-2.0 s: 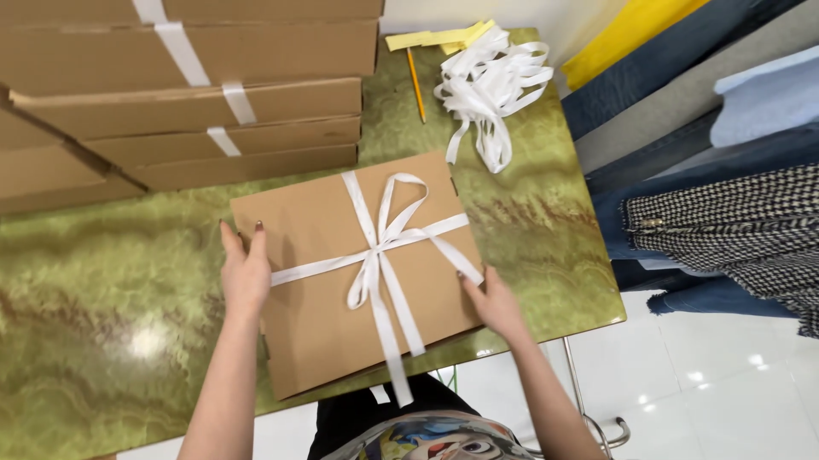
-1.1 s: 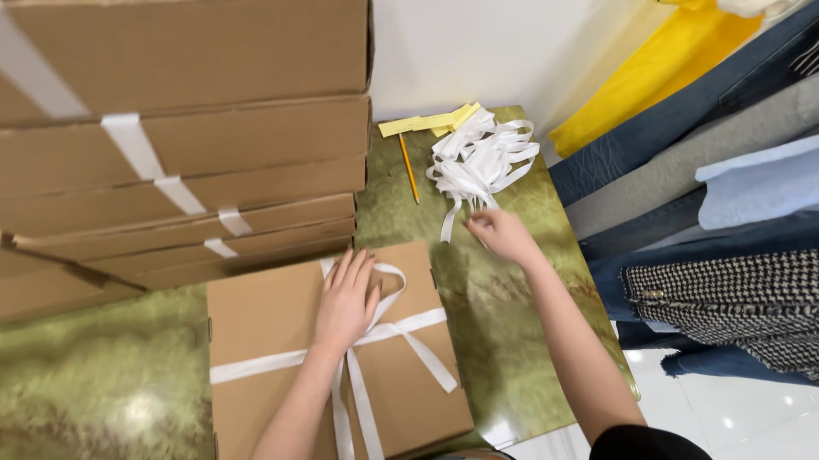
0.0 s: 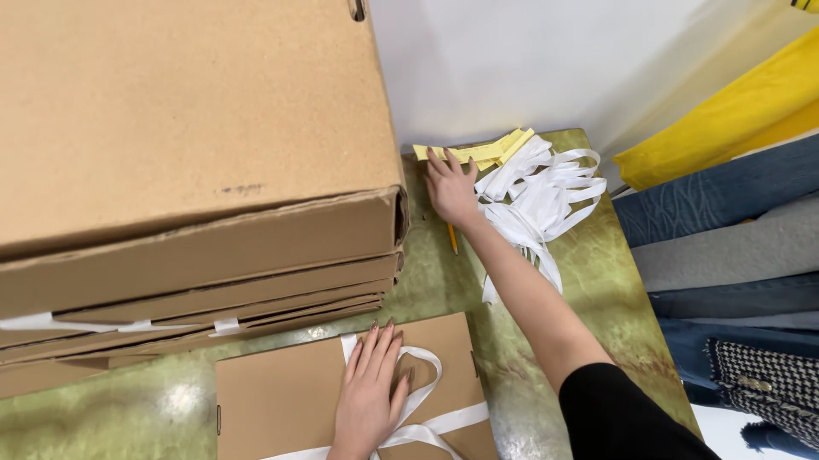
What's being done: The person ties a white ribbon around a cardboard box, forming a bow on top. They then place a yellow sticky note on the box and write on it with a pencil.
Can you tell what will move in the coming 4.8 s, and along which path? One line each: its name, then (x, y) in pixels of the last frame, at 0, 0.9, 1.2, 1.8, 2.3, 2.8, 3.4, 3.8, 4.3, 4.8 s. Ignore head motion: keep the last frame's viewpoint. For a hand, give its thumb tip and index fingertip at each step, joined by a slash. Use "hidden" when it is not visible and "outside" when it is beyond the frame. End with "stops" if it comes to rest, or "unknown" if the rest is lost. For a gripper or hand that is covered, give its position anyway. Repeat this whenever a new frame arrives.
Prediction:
yellow sticky note: (438, 153) (451, 388) (422, 451) outside outside (355, 432) (303, 406) stops
orange pencil: (450, 227) (450, 227) (450, 227) (450, 227) (450, 227) (450, 227) (450, 227) (450, 227) (459, 240) (456, 294)
left hand: (408, 373)/(401, 336) (434, 453)/(424, 416) outside outside outside outside outside outside/(278, 454) outside outside
right hand: (427, 177)/(429, 164) (501, 377)/(476, 381) outside outside outside outside/(360, 458) (329, 384)/(316, 374) (455, 261)/(471, 246) (466, 260)/(473, 253) (484, 303)/(491, 297)

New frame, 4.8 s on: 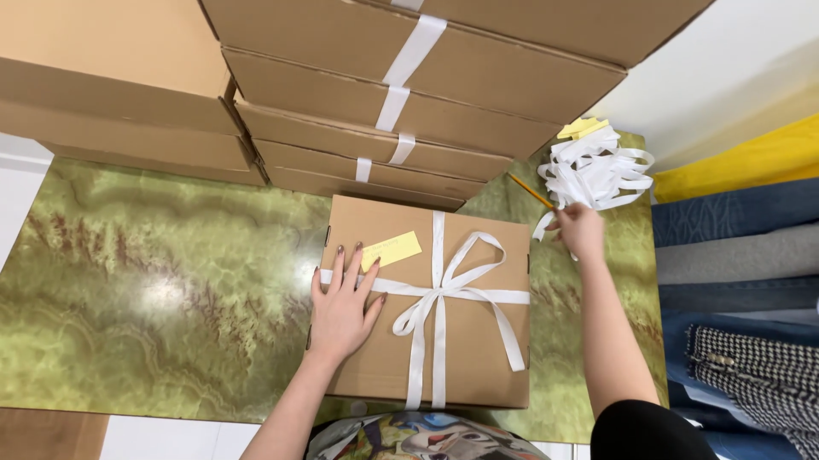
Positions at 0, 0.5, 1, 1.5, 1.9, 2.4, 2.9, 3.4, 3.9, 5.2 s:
orange pencil: (537, 197) (523, 249) (416, 260) (439, 251) (418, 251) (387, 252) (397, 244) (394, 248) (376, 255) (379, 252)
right hand: (554, 213)/(557, 213) (585, 230)/(587, 232) (416, 252)/(417, 253) (414, 240)/(408, 240) (392, 233)/(388, 247) (367, 244)/(373, 260) (380, 234)/(386, 254) (377, 235)/(384, 253) (363, 242)/(369, 259) (368, 243)/(380, 261)

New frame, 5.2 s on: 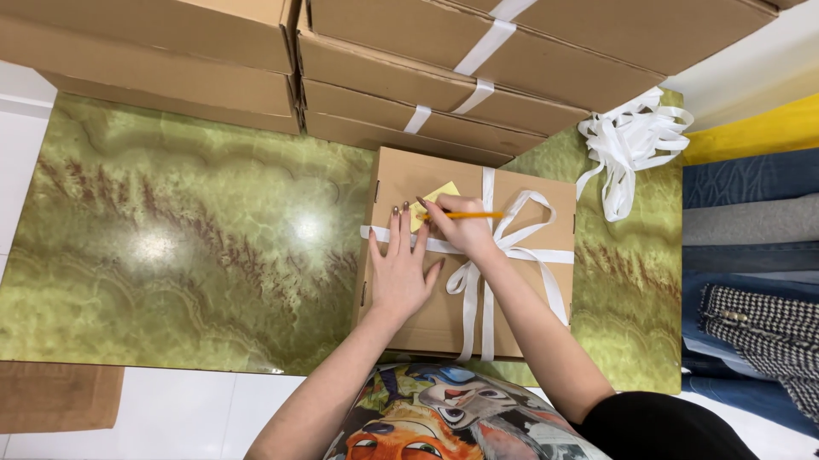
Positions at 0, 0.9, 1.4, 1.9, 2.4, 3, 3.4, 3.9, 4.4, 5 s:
orange pencil: (461, 215) (465, 204) (470, 196) (463, 210) (469, 214) (477, 204) (480, 201) (469, 207) (478, 206) (475, 175)
left hand: (442, 264)/(425, 227) (443, 264)/(426, 229) (442, 264)/(427, 228) (443, 266)/(426, 229) (443, 265)/(427, 228) (443, 265)/(427, 229) (444, 265)/(427, 229) (442, 265)/(426, 228) (443, 264)/(427, 228) (450, 260)/(441, 222)
right hand: (426, 203)/(437, 223) (423, 198)/(436, 216) (428, 191)/(439, 213) (423, 199)/(430, 216) (423, 204)/(432, 223) (437, 193)/(443, 215) (440, 189)/(445, 210) (431, 195)/(435, 213) (438, 194)/(441, 215) (446, 156)/(432, 175)

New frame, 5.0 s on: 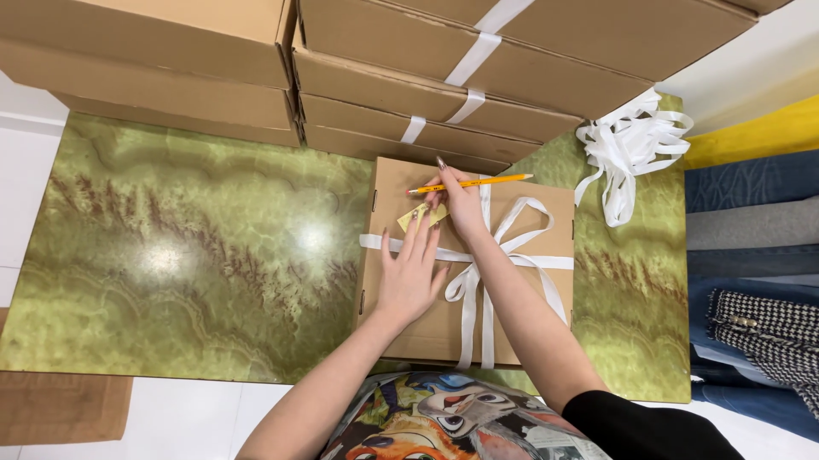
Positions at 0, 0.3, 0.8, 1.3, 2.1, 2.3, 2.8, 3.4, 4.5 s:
orange pencil: (471, 183) (474, 183) (474, 183) (474, 184) (483, 190) (489, 206) (508, 215) (470, 203) (473, 207)
left hand: (447, 267)/(438, 229) (388, 229)/(373, 202) (388, 217)/(374, 196) (359, 191)/(336, 177) (422, 252)/(416, 220) (423, 253)/(419, 225) stops
right hand: (442, 165)/(429, 183) (445, 163)/(432, 180) (446, 162)/(432, 179) (445, 163)/(432, 182) (467, 199)/(490, 156) (488, 197)/(472, 178) (472, 200)/(485, 214) (430, 187)/(426, 196) (418, 195)/(426, 218)

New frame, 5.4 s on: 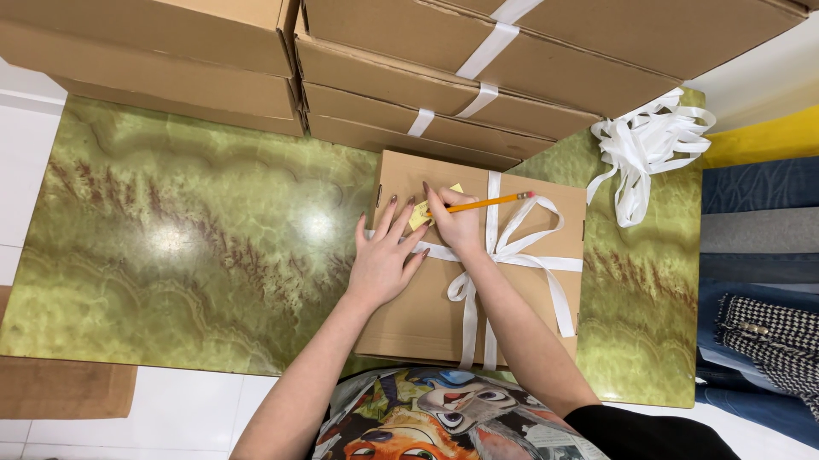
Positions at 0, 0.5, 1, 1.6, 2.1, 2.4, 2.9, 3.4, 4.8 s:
orange pencil: (481, 204) (485, 205) (483, 206) (486, 206) (484, 204) (489, 202) (534, 194) (618, 197) (588, 196)
right hand: (427, 193)/(438, 218) (430, 191)/(439, 216) (429, 190)/(440, 216) (432, 189)/(442, 214) (432, 190)/(441, 214) (434, 189)/(441, 215) (486, 179)/(487, 197) (596, 217)/(600, 223) (448, 219)/(448, 208)

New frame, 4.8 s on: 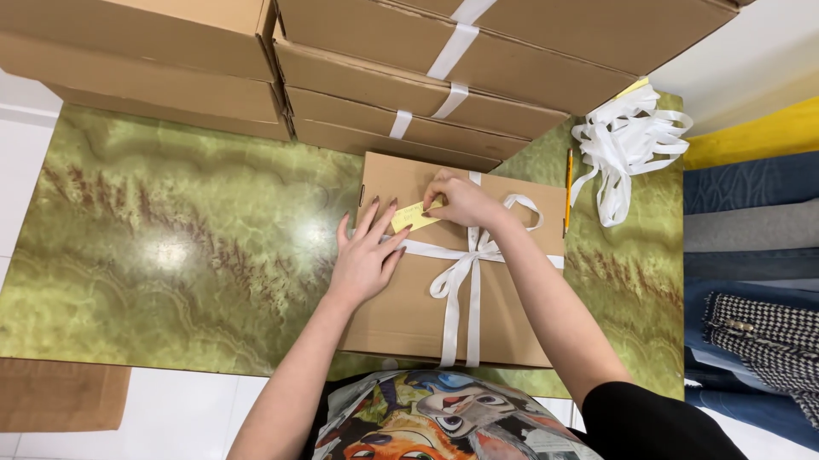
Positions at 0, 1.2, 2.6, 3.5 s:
yellow sticky note: (417, 215) (422, 222) (416, 239) (409, 242)
left hand: (403, 250)/(408, 234) (400, 253)/(379, 233) (393, 243)/(382, 240) (366, 291)/(348, 266)
right hand: (432, 218)/(432, 208) (442, 227)/(447, 201) (432, 242)/(429, 236) (541, 304)/(561, 301)

